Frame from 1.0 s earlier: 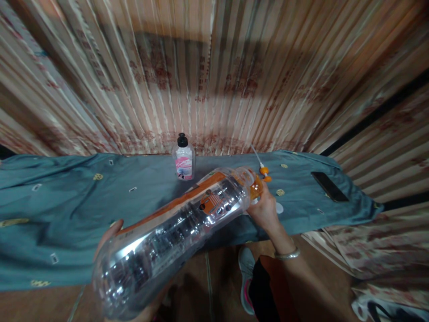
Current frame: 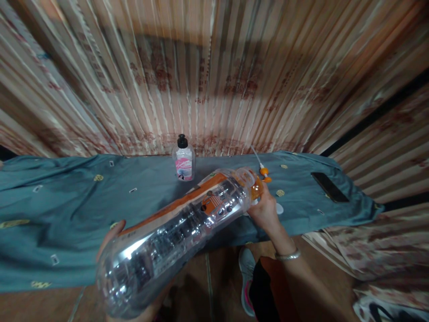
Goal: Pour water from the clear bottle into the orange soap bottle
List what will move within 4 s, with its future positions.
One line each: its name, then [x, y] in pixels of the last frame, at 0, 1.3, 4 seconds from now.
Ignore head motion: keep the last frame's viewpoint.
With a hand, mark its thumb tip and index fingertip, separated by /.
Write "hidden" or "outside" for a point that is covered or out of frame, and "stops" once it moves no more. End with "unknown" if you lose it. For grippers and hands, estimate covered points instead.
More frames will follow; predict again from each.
large clear plastic bottle with orange label: [178, 238] hidden [191, 230]

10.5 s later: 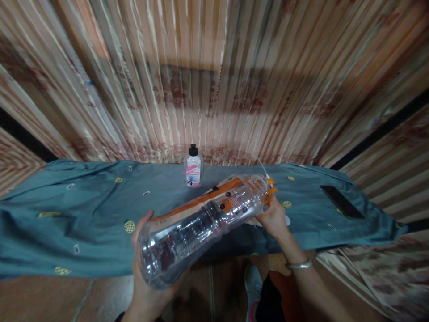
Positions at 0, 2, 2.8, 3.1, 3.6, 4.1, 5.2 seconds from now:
left hand: [194, 249]/[151, 214] [193, 246]/[150, 215] [197, 253]/[153, 216] [191, 254]/[154, 218] [185, 238]/[150, 215] unknown

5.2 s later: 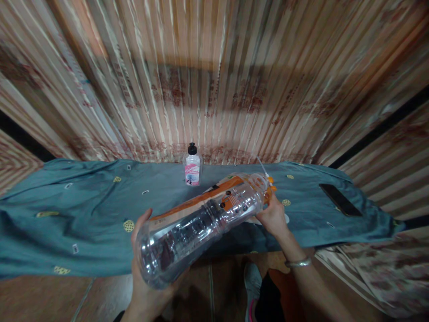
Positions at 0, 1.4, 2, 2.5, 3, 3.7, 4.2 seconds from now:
left hand: [192, 256]/[150, 213] [182, 238]/[146, 208] [190, 250]/[144, 209] [184, 252]/[145, 210] [187, 253]/[146, 211] [172, 260]/[152, 214] [197, 253]/[150, 210]

